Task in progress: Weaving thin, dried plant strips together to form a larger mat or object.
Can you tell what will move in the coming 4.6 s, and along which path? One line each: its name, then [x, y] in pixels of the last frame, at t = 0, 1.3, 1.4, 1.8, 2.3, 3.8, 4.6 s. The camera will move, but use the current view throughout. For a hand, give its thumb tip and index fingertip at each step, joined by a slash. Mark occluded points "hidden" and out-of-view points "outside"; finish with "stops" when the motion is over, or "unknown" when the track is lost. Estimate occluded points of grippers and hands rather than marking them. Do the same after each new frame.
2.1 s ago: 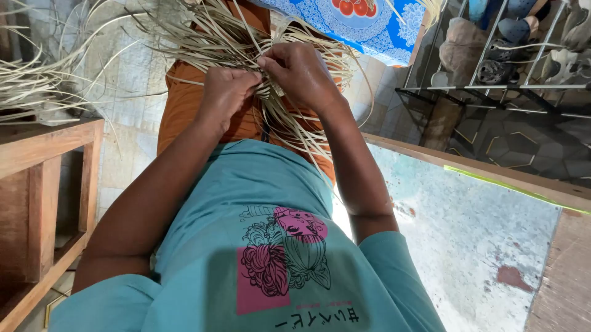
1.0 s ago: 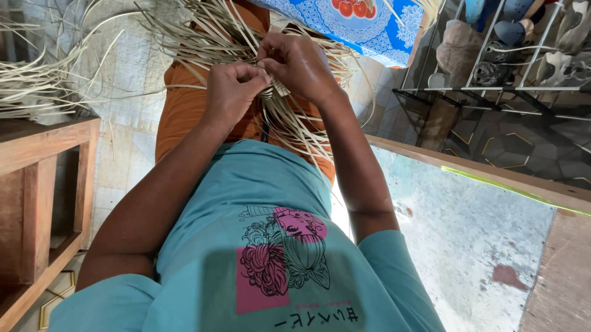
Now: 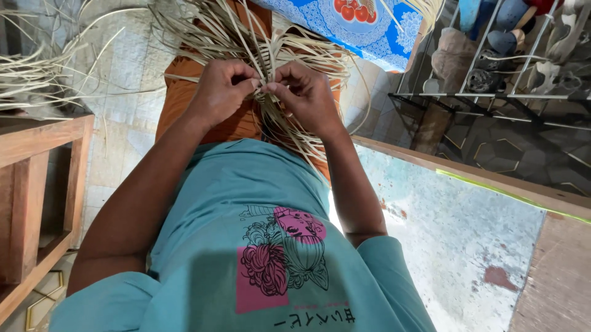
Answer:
partly woven piece of dried plant strips: [268, 76] [284, 68] [287, 64] [294, 57] [277, 56] [289, 62] [264, 66]
left hand: [255, 83]/[257, 83] [270, 72]/[268, 84] [279, 71]/[273, 81] [289, 61]/[278, 68] [268, 65]/[260, 69] [272, 67]/[272, 87] [246, 116]/[239, 131]
right hand: [269, 86]/[273, 85] [280, 99]/[294, 117] [282, 95]/[295, 112] [281, 92]/[281, 97] [286, 66]/[283, 56] [189, 127]/[190, 133] [274, 67]/[275, 57]

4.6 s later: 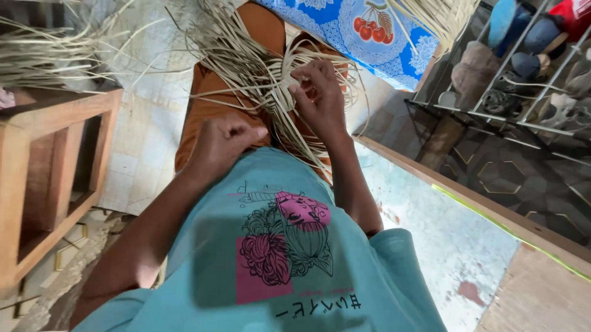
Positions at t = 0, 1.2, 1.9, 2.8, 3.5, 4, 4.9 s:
partly woven piece of dried plant strips: [282, 86] [279, 102] [285, 100] [280, 90] [288, 77] [293, 86] [289, 89]
left hand: [260, 133]/[252, 147] [263, 108]/[262, 106] [269, 96]/[273, 94] [273, 99]/[273, 99] [275, 93]/[278, 96] [280, 105]/[280, 106] [274, 95]/[275, 98]
right hand: [292, 86]/[294, 76] [285, 93]/[290, 82] [301, 98]/[303, 75] [279, 92]/[278, 88] [282, 103]/[285, 97] [284, 112]/[289, 110] [293, 126]/[291, 118]

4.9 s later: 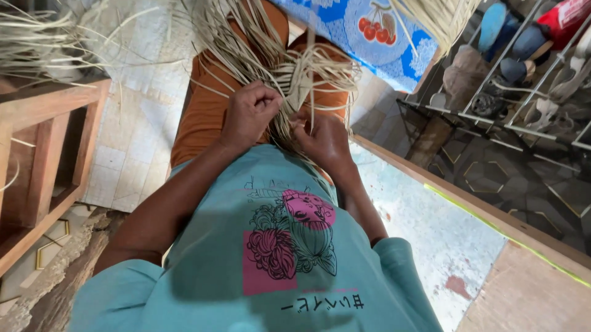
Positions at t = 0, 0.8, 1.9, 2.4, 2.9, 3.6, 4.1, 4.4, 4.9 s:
partly woven piece of dried plant strips: [294, 92] [293, 89] [282, 97] [291, 91] [293, 95] [289, 93] stops
left hand: [279, 98]/[280, 101] [276, 101]/[279, 104] [274, 105]/[273, 107] [276, 100]/[276, 107] [275, 102]/[277, 110] [279, 105]/[276, 114] [278, 102]/[280, 101] [283, 99]/[278, 108] [279, 101]/[278, 103]
right hand: [297, 130]/[294, 121] [284, 112]/[287, 114] [269, 81]/[280, 82] [278, 133]/[287, 128] [293, 118]/[297, 137] [283, 100]/[285, 100] [291, 94]/[295, 88] [282, 96]/[288, 90] [278, 78]/[284, 77]

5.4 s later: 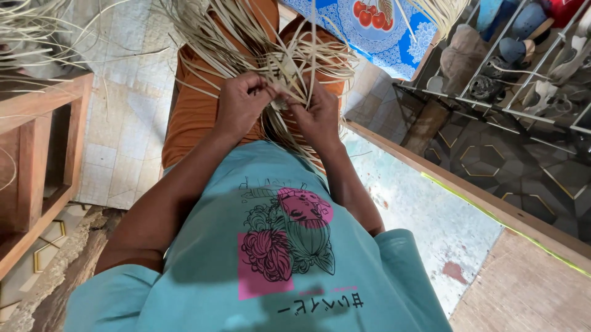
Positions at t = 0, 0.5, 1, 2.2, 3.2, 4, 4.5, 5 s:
left hand: [276, 83]/[268, 104] [277, 83]/[259, 66] [241, 1]/outside [276, 84]/[268, 84] [283, 91]/[268, 79] [249, 106]/[243, 119] [270, 88]/[267, 89] [259, 96]/[262, 91]
right hand: [283, 96]/[289, 88] [333, 97]/[364, 76] [279, 125]/[286, 126] [275, 93]/[272, 75] [211, 127]/[208, 120] [282, 90]/[291, 93] [281, 105]/[291, 114] [276, 98]/[274, 104]

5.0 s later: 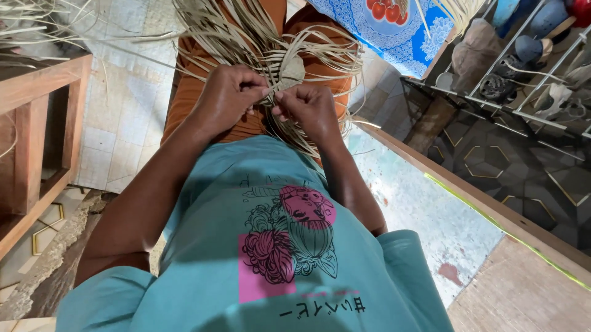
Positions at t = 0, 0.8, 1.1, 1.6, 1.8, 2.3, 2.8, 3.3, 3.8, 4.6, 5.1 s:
partly woven piece of dried plant strips: [287, 73] [271, 77] [279, 75] [283, 81] [284, 78] [284, 75] [278, 84] [286, 76] [288, 78] [280, 83] [279, 82]
left hand: [262, 92]/[265, 86] [257, 89]/[254, 97] [261, 92]/[263, 96] [263, 95]/[270, 91] [265, 94]/[270, 94] [268, 94]/[272, 96] [270, 96]/[269, 98] [268, 92]/[268, 101] [270, 88]/[274, 95] [269, 89]/[267, 98] [270, 91]/[269, 98]
right hand: [279, 95]/[277, 101] [262, 84]/[261, 84] [266, 99]/[275, 102] [280, 108]/[284, 113] [286, 102]/[289, 109] [281, 99]/[284, 103] [274, 78]/[277, 70] [279, 111]/[288, 112] [294, 109]/[302, 111] [273, 76]/[278, 79] [280, 80]/[277, 69]

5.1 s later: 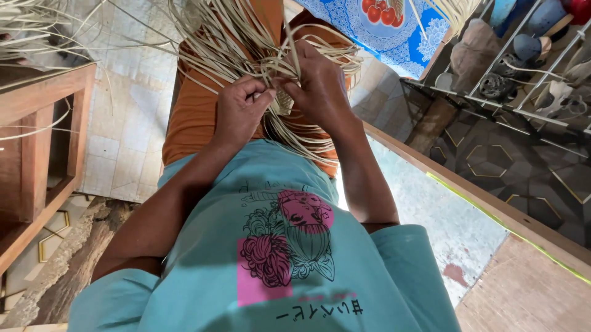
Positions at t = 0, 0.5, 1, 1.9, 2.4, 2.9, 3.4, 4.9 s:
partly woven piece of dried plant strips: [281, 86] [283, 81] [286, 78] [283, 85] [306, 69] [290, 63] [287, 71] [296, 72]
left hand: [272, 94]/[271, 102] [273, 84]/[269, 98] [284, 86]/[276, 63] [266, 86]/[263, 96] [305, 92]/[299, 95] [283, 68]/[279, 71] [282, 71]/[277, 65] [287, 74]/[282, 75]
right hand: [282, 84]/[278, 73] [284, 105]/[290, 89] [286, 119]/[285, 100] [283, 131]/[286, 133] [281, 118]/[290, 125] [305, 127]/[318, 154] [291, 73]/[292, 59] [207, 117]/[202, 110]

